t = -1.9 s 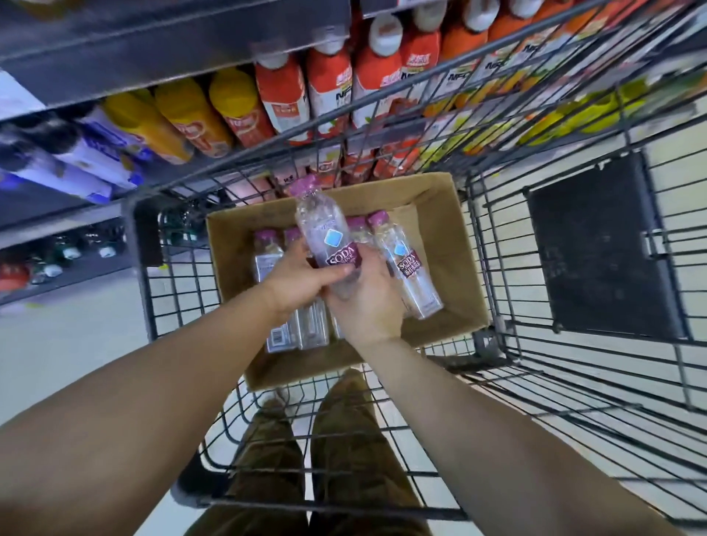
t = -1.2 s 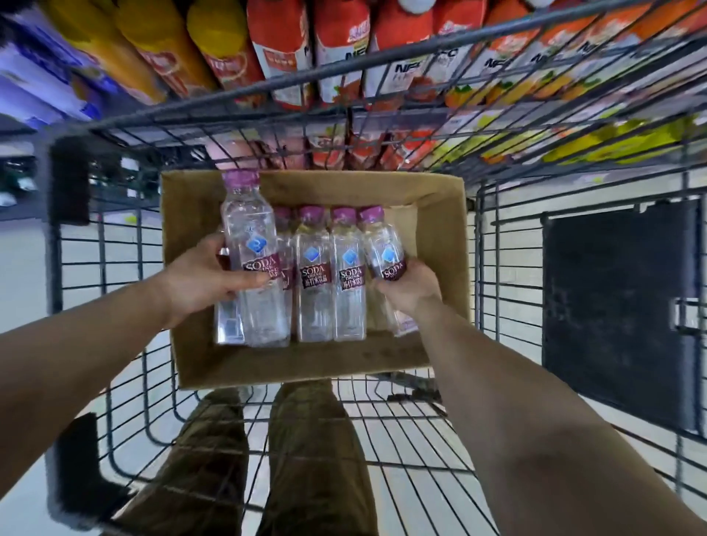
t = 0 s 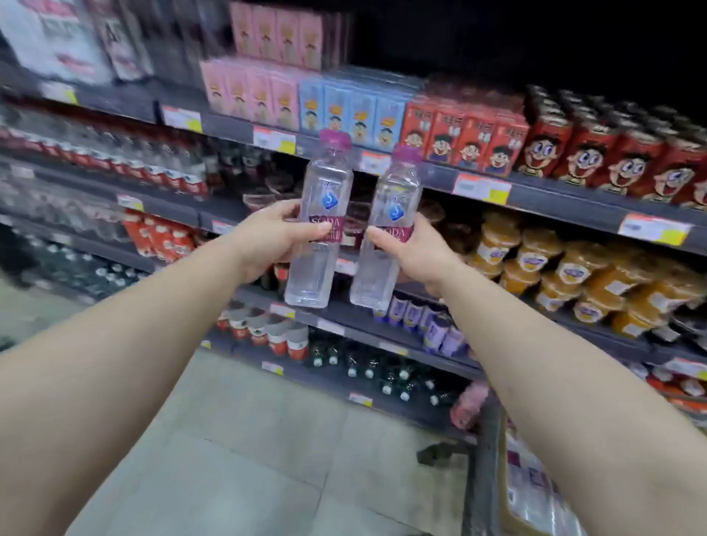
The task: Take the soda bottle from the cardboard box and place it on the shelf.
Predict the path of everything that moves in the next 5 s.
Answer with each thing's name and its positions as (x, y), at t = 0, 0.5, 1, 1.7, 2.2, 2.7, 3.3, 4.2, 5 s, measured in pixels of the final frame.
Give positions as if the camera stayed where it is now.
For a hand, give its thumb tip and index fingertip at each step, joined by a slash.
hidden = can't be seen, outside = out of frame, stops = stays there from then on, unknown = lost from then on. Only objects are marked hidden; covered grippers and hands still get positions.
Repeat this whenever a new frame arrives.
clear soda bottle with purple cap: (320, 219) (118, 93) (87, 31) outside (34, 20) (28, 11) (41, 8) (135, 24) (132, 22)
clear soda bottle with purple cap: (387, 230) (190, 100) (156, 29) (117, 21) (122, 26) stops
left hand: (331, 229)/(328, 211) (130, 94)/(129, 97) (91, 31)/(92, 27) outside/(46, 1) (45, 28)/(54, 21) (31, 15)/(61, 21) (56, 21)/(68, 14) (107, 53)/(112, 35) (110, 67)/(117, 43)
right hand: (368, 227)/(386, 218) (175, 113)/(196, 99) (138, 32)/(162, 25) (99, 22)/(148, 4) (115, 35)/outside (126, 53)/(147, 9) (82, 14)/outside (146, 47)/(169, 7) (145, 46)/(170, 8)

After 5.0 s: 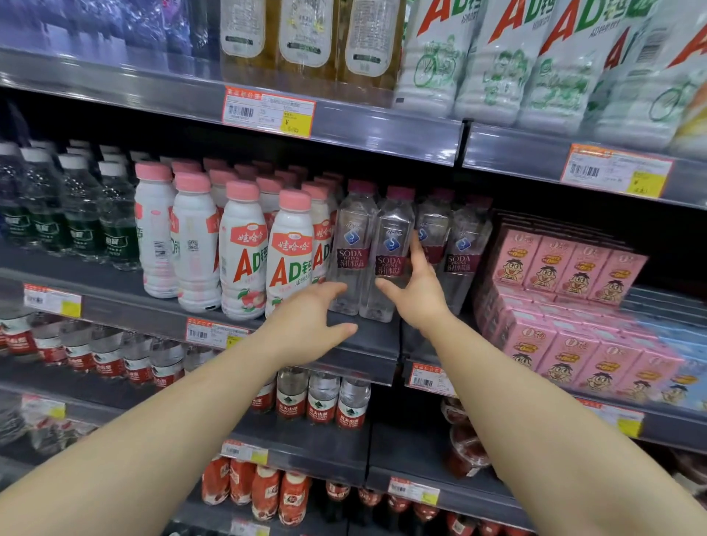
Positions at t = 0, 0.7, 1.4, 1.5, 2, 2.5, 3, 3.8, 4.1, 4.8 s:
left hand: (356, 322)/(346, 277) (497, 426)/(468, 361) unknown
right hand: (380, 276)/(418, 229) (538, 402)/(564, 336) unknown

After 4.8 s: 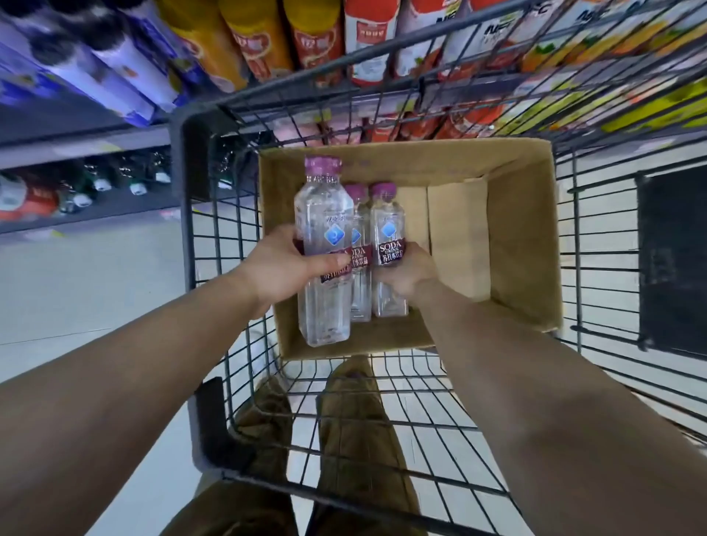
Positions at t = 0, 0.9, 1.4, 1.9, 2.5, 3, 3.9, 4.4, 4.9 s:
clear soda bottle with purple cap: (324, 254) outside hidden hidden hidden hidden hidden hidden hidden
right hand: (369, 273)/(384, 261) outside unknown

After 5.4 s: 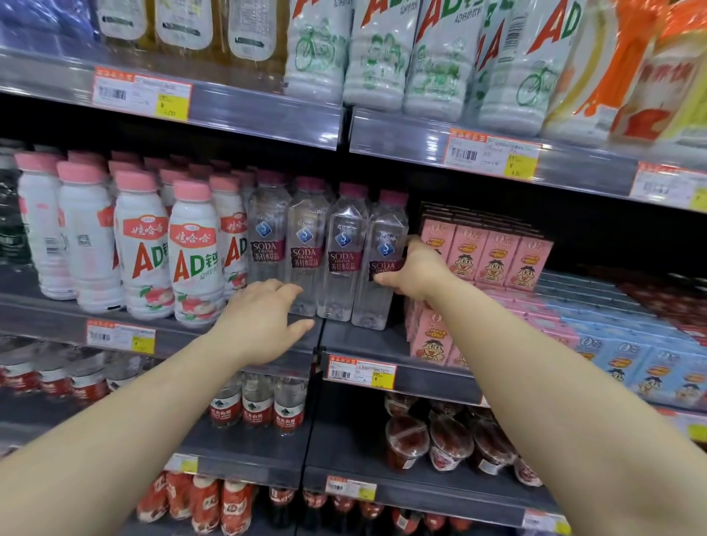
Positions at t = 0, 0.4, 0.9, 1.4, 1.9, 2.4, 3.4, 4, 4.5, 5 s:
left hand: (315, 317)/(301, 282) (316, 318)/(304, 282) (344, 338)/(329, 298) outside outside outside outside outside outside outside
right hand: (372, 278)/(391, 249) (373, 278)/(391, 252) (398, 299)/(425, 251) outside outside outside outside outside outside outside

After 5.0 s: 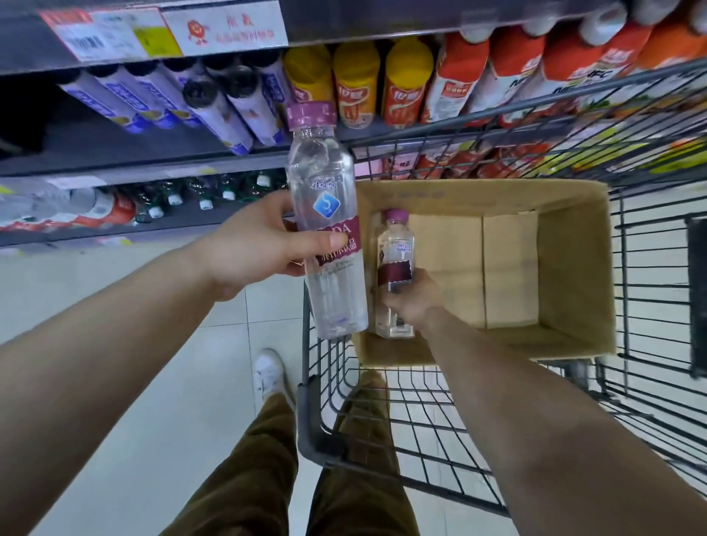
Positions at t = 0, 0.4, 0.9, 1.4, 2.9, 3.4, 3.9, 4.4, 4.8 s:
clear soda bottle with purple cap: (328, 223) (299, 254) hidden hidden hidden hidden hidden hidden hidden
clear soda bottle with purple cap: (394, 274) (458, 277) hidden hidden hidden hidden hidden hidden hidden
left hand: (347, 244)/(340, 218) (326, 265)/(306, 233) unknown
right hand: (380, 294)/(400, 276) (450, 315)/(462, 275) unknown

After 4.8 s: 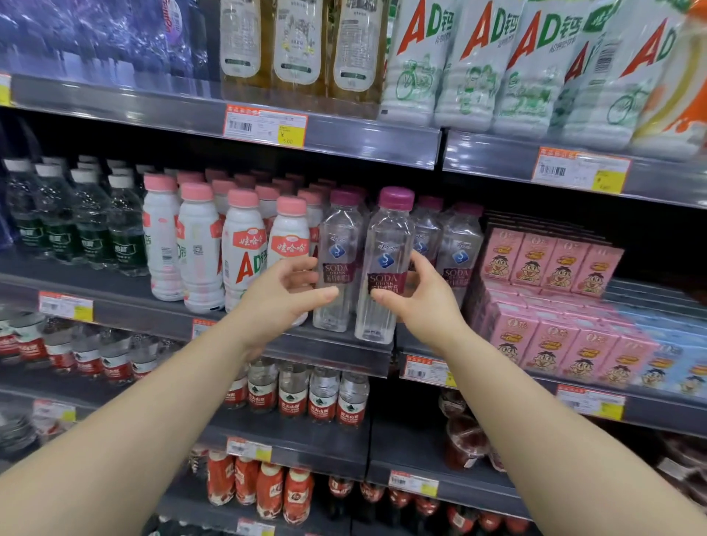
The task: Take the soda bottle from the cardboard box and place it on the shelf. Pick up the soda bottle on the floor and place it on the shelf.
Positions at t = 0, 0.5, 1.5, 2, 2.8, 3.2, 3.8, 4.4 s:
left hand: (337, 290)/(321, 260) (329, 306)/(317, 276) (292, 358)/(277, 314) outside unknown
right hand: (370, 288)/(398, 246) (367, 282)/(402, 247) (362, 337)/(388, 305) outside/(87, 482) unknown

